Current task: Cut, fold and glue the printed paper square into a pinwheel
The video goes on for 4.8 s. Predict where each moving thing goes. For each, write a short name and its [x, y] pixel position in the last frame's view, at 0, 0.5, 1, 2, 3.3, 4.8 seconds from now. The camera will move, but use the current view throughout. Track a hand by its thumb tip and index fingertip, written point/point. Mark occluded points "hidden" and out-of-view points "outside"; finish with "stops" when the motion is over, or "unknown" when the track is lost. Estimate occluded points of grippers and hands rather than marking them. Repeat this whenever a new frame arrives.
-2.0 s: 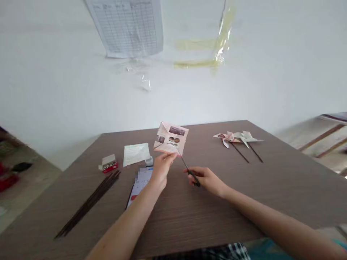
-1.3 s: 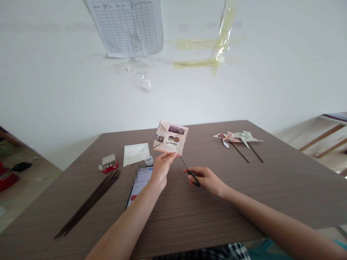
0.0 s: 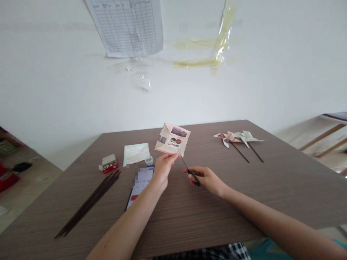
pink printed paper square: [173, 140] [172, 139] [171, 141] [173, 142] [177, 143] [176, 151]

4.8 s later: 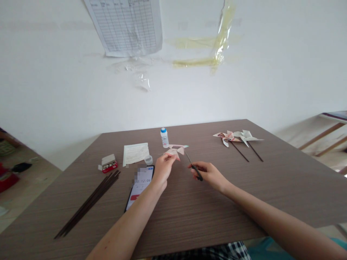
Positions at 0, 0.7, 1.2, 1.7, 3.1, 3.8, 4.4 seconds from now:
pink printed paper square: [176, 150] [181, 151] [186, 155] [187, 155] [187, 150] [173, 143] [171, 142]
black-handled scissors: [194, 167] [204, 155] [202, 157] [203, 156] [202, 156] [193, 168] [191, 175]
left hand: [179, 154]/[178, 160] [180, 160]/[179, 163] [182, 163]/[180, 167] [178, 156]/[176, 162] [188, 163]/[188, 165] [179, 154]/[178, 157] [179, 153]/[177, 158]
right hand: [187, 171]/[186, 170] [199, 160]/[199, 154] [197, 163]/[198, 157] [198, 160]/[200, 155] [193, 159]/[198, 156] [187, 173]/[188, 172] [186, 181]/[188, 181]

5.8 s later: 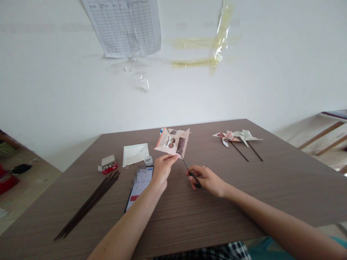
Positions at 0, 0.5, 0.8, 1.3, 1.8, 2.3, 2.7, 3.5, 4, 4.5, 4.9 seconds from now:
pink printed paper square: [173, 142] [173, 142] [173, 142] [174, 143] [174, 143] [176, 144] [175, 144] [177, 145] [177, 145] [179, 145] [180, 146]
left hand: [179, 155]/[178, 157] [179, 155]/[178, 158] [179, 155]/[178, 158] [179, 156]/[180, 159] [180, 155]/[180, 159] [181, 157]/[182, 160] [181, 157]/[181, 160] [182, 158]/[182, 162] [182, 158]/[181, 164] [184, 159]/[181, 166] [186, 159]/[182, 168]

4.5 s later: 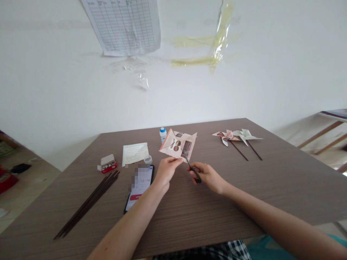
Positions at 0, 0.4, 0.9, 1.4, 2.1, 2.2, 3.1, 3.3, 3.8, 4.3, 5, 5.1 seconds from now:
pink printed paper square: [178, 144] [180, 145] [180, 145] [180, 148] [179, 159] [179, 159] [183, 164] [184, 165] [182, 167] [173, 173] stops
black-handled scissors: [191, 168] [191, 168] [191, 167] [191, 167] [200, 155] [201, 155] [206, 153] [206, 153] [200, 151] [200, 151] [167, 152] [164, 152]
left hand: [184, 159]/[181, 165] [185, 159]/[182, 167] [186, 159]/[183, 167] [184, 158]/[183, 162] [181, 164]/[180, 170] [180, 165]/[179, 172] [180, 174]/[184, 168] [182, 175]/[184, 168] [180, 178]/[185, 169] [168, 186]/[172, 174] [165, 189]/[169, 178] [164, 189]/[168, 178]
right hand: [185, 173]/[187, 174] [185, 173]/[187, 173] [185, 173]/[187, 173] [185, 172]/[187, 173] [201, 162]/[199, 157] [204, 161]/[201, 157] [214, 156]/[208, 157] [213, 155]/[207, 155] [210, 155]/[204, 152] [210, 153]/[209, 156] [175, 153]/[174, 156] [171, 155]/[171, 156]

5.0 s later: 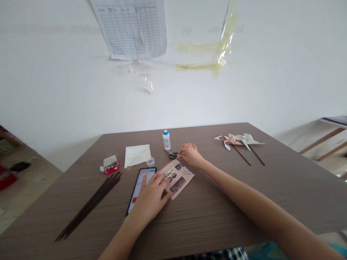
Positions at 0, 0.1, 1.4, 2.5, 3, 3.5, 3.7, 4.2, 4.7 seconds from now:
pink printed paper square: [175, 178] [176, 177] [176, 177] [176, 177] [182, 174] [184, 169] stops
black-handled scissors: [171, 155] [167, 155] [162, 151] stops
glue bottle with blue top: [166, 140] [166, 140] [166, 140] [173, 141] [192, 148] [194, 149] [196, 148] [200, 147] [200, 147]
left hand: [168, 191]/[172, 180] [168, 192]/[172, 180] [168, 192]/[172, 180] [169, 192]/[173, 179] [175, 186]/[181, 176] [179, 181]/[182, 172] [181, 182]/[186, 173] [184, 183]/[186, 173] [185, 184]/[186, 173]
right hand: [179, 156]/[177, 158] [174, 158]/[174, 159] [168, 153]/[167, 153] [172, 146]/[172, 141] [191, 154]/[191, 149] [192, 156]/[193, 149] [195, 156]/[196, 149] [199, 152]/[203, 145] [204, 152]/[194, 147]

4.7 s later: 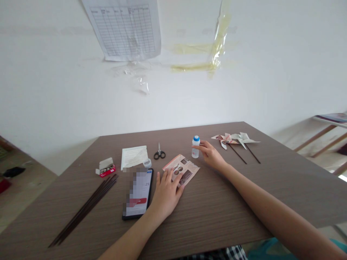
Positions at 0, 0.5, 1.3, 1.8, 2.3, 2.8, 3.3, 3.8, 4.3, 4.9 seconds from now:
glue bottle with blue top: [196, 147] [199, 147] [191, 150] [187, 158] [186, 162] [191, 154] [191, 155] [188, 161] stops
right hand: [200, 152]/[190, 148] [203, 150]/[195, 143] [187, 155]/[196, 159] [181, 163]/[191, 165] [180, 170]/[190, 167] [186, 158]/[193, 162] [185, 160]/[192, 162] [182, 168]/[190, 167] stops

